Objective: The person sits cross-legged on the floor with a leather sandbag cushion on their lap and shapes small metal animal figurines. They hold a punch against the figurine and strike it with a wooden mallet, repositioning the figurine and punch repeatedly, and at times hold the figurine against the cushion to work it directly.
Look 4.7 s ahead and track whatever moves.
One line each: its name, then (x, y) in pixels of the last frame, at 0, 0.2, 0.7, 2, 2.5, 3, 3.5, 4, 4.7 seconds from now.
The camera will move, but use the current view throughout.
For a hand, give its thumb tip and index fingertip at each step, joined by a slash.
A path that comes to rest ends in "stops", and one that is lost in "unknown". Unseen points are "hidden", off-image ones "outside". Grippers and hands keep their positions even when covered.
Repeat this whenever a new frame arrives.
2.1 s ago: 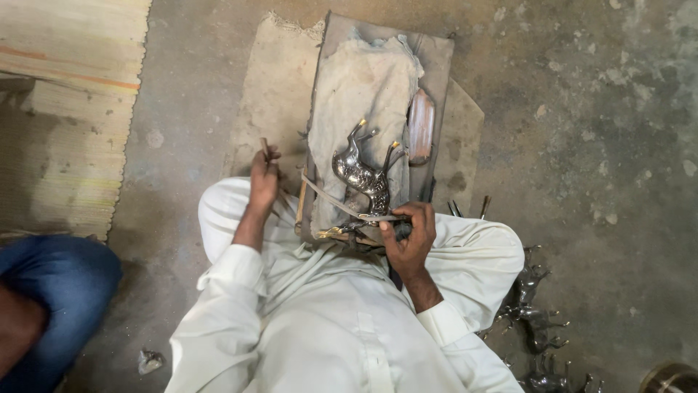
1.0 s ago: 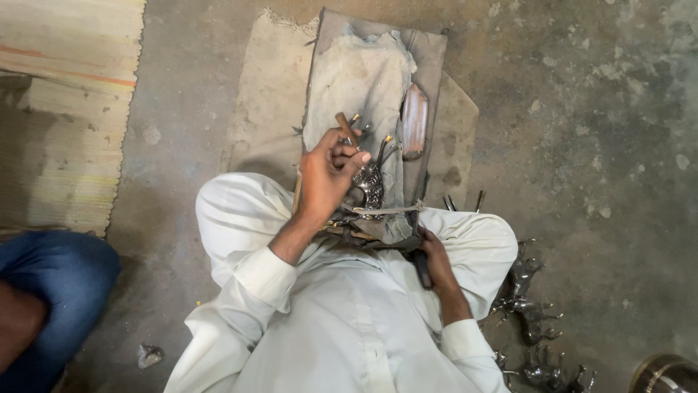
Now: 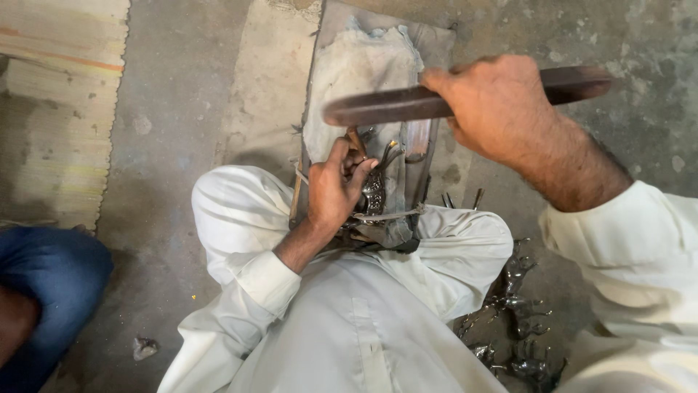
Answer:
small punch with brown handle: (358, 146) (360, 148) (362, 149) (367, 157) (364, 156) (366, 157) stops
dark wooden stick mallet: (467, 96) (460, 88) (479, 98) (486, 101) (486, 107) (481, 110) stops
left hand: (374, 161)/(355, 156) (375, 162)/(355, 157) (376, 164)/(357, 158) (379, 173)/(363, 161) (377, 173)/(360, 161) (377, 172)/(364, 159) (377, 175)/(364, 160) stops
right hand: (453, 111)/(434, 85) (463, 106)/(444, 80) (460, 112)/(446, 83) (474, 111)/(466, 89) (473, 117)/(464, 94) (474, 124)/(466, 98) (477, 131)/(473, 107) (481, 136)/(482, 113) (480, 136)/(480, 116)

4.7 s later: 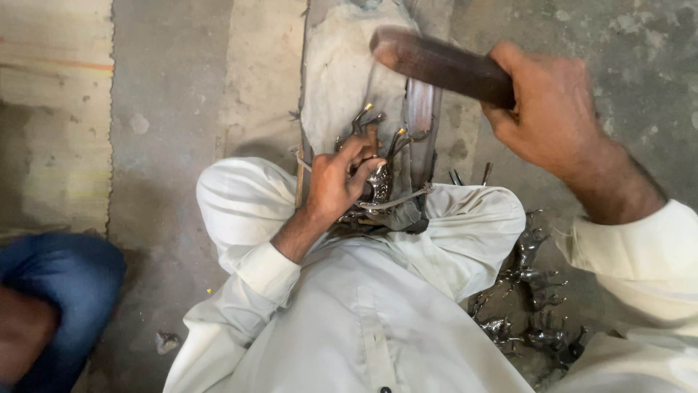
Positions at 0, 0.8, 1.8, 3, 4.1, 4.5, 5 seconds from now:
small punch with brown handle: (372, 142) (375, 145) (381, 149) (390, 144) (382, 142) (385, 144) (388, 146)
dark wooden stick mallet: (480, 79) (497, 110) (507, 116) (469, 144) (503, 113) (515, 103) (510, 119)
left hand: (381, 161)/(371, 141) (381, 163)/(371, 143) (379, 166)/(378, 144) (388, 164)/(385, 145) (383, 158)/(374, 139) (385, 160)/(380, 137) (386, 163)/(383, 142)
right hand: (485, 107)/(484, 85) (495, 117)/(485, 98) (503, 125)/(499, 104) (455, 172)/(459, 148) (493, 121)/(492, 104) (493, 115)/(507, 100) (505, 122)/(506, 115)

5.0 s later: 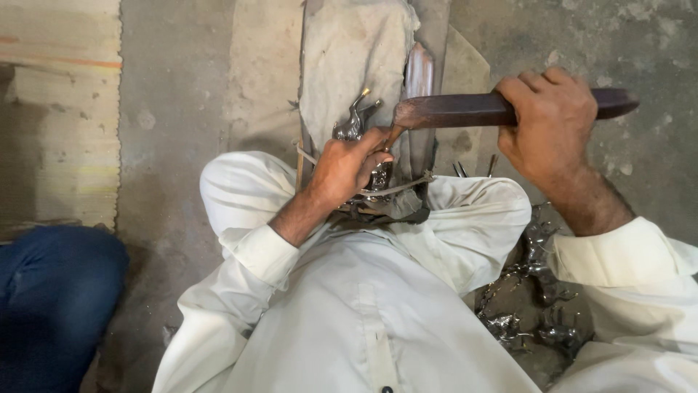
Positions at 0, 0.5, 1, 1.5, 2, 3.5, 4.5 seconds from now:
small punch with brown handle: (392, 139) (396, 141) (399, 146) (400, 150) (399, 151) (403, 132) (403, 136)
dark wooden stick mallet: (515, 108) (510, 118) (536, 111) (540, 121) (520, 145) (495, 116) (508, 127)
left hand: (390, 156)/(386, 135) (390, 160)/(390, 139) (389, 162)/(391, 143) (375, 167)/(395, 141) (367, 167)/(397, 142) (395, 154)/(393, 131) (395, 153)/(397, 133)
right hand: (511, 112)/(511, 104) (503, 121)/(512, 106) (515, 131)/(517, 121) (503, 131)/(519, 118) (518, 151)/(516, 135) (492, 133)/(493, 115) (500, 127)/(511, 121)

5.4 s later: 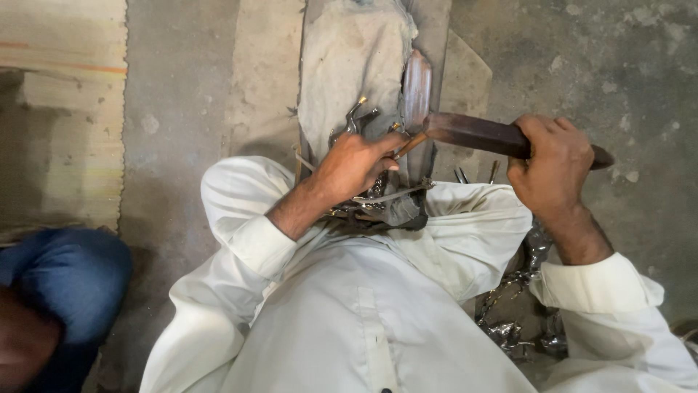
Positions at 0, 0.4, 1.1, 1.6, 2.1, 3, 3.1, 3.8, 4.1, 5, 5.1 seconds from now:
small punch with brown handle: (408, 147) (408, 150) (403, 139) (393, 129) (410, 135) (416, 138) (412, 136) (421, 138) (421, 139) (424, 142) (425, 144)
dark wooden stick mallet: (517, 142) (513, 151) (531, 113) (523, 145) (496, 131) (517, 143) (516, 130) (518, 138) (535, 129) (521, 152) (507, 155)
left hand: (397, 164)/(402, 140) (396, 167)/(405, 144) (399, 160)/(399, 134) (394, 148)/(392, 123) (402, 159)/(408, 132) (403, 161)/(410, 136) (404, 160)/(411, 134) (405, 160)/(415, 136) (406, 160)/(418, 134) (406, 165)/(418, 139) (405, 165)/(419, 140)
right hand: (512, 144)/(519, 135) (507, 151)/(522, 142) (499, 135)/(517, 126) (511, 158)/(508, 134) (476, 152)/(495, 141) (514, 154)/(519, 139) (511, 148)/(523, 134) (507, 152)/(519, 140) (502, 149)/(519, 142) (496, 160)/(510, 155) (498, 168)/(509, 160)

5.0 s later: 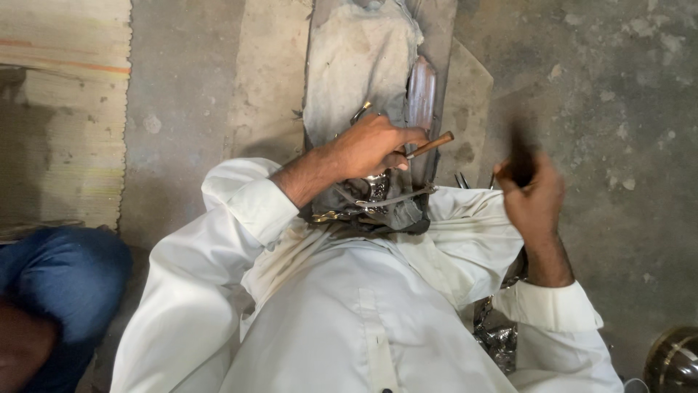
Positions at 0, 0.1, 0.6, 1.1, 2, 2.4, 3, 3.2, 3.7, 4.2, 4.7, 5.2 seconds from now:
small punch with brown handle: (426, 147) (427, 149) (427, 152) (428, 153) (390, 110) (391, 91) (394, 99) (391, 99) (400, 100) (423, 134) (421, 142) (421, 144)
dark wooden stick mallet: (521, 158) (507, 162) (529, 158) (502, 182) (430, 181) (431, 169) (434, 174) (433, 179) (436, 182) (461, 178) (509, 152) (504, 169)
engraved metal deer figurine: (375, 178) (375, 178) (375, 178) (375, 178) (378, 167) (377, 160) (379, 165) (379, 167) (373, 170) (372, 177) stops
gray holding strap: (375, 204) (375, 204) (375, 204) (375, 204) (374, 195) (375, 186) (377, 191) (376, 193) (373, 196) (373, 198) (372, 204) (372, 204)
left hand: (407, 170)/(420, 144) (407, 170)/(421, 145) (407, 172)/(428, 147) (406, 168)/(427, 147) (396, 131)/(392, 101) (397, 115)/(394, 86) (400, 124)/(399, 96) (398, 126)/(396, 102) (402, 133)/(407, 101) (407, 156)/(423, 129) (404, 163)/(419, 138) (403, 167)/(418, 142)
right hand: (497, 167)/(511, 161) (498, 174)/(509, 167) (491, 177)/(503, 171) (499, 197)/(509, 181) (403, 186)/(411, 185) (405, 173)/(411, 174) (407, 178)/(413, 180) (407, 183)/(413, 184) (409, 186)/(416, 186) (440, 192)/(444, 177) (497, 174)/(510, 153) (502, 181)/(514, 163)

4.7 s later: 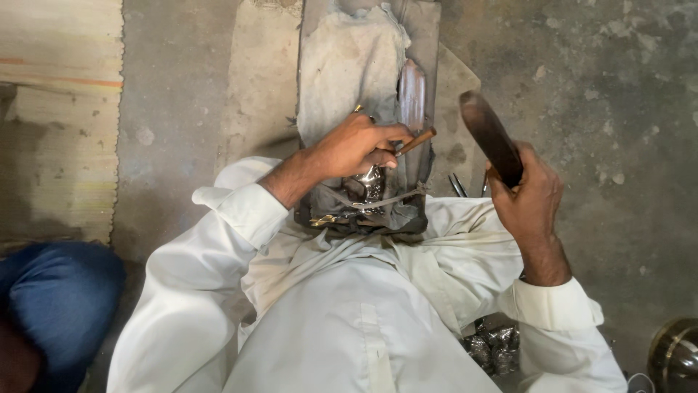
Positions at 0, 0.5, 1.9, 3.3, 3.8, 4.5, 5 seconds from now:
small punch with brown handle: (412, 144) (413, 146) (413, 154) (404, 145) (408, 167) stops
dark wooden stick mallet: (499, 151) (496, 167) (492, 173) (492, 186) (488, 187) (500, 187) (493, 192)
left hand: (397, 165)/(410, 140) (396, 169)/(410, 144) (395, 174)/(407, 150) (393, 170)/(399, 147) (390, 180)/(399, 162) stops
right hand: (489, 172)/(500, 152) (494, 180)/(505, 161) (490, 181)/(499, 166) (490, 200)/(497, 180) (489, 196)/(499, 179) (487, 195)/(504, 184) (494, 202)/(503, 184)

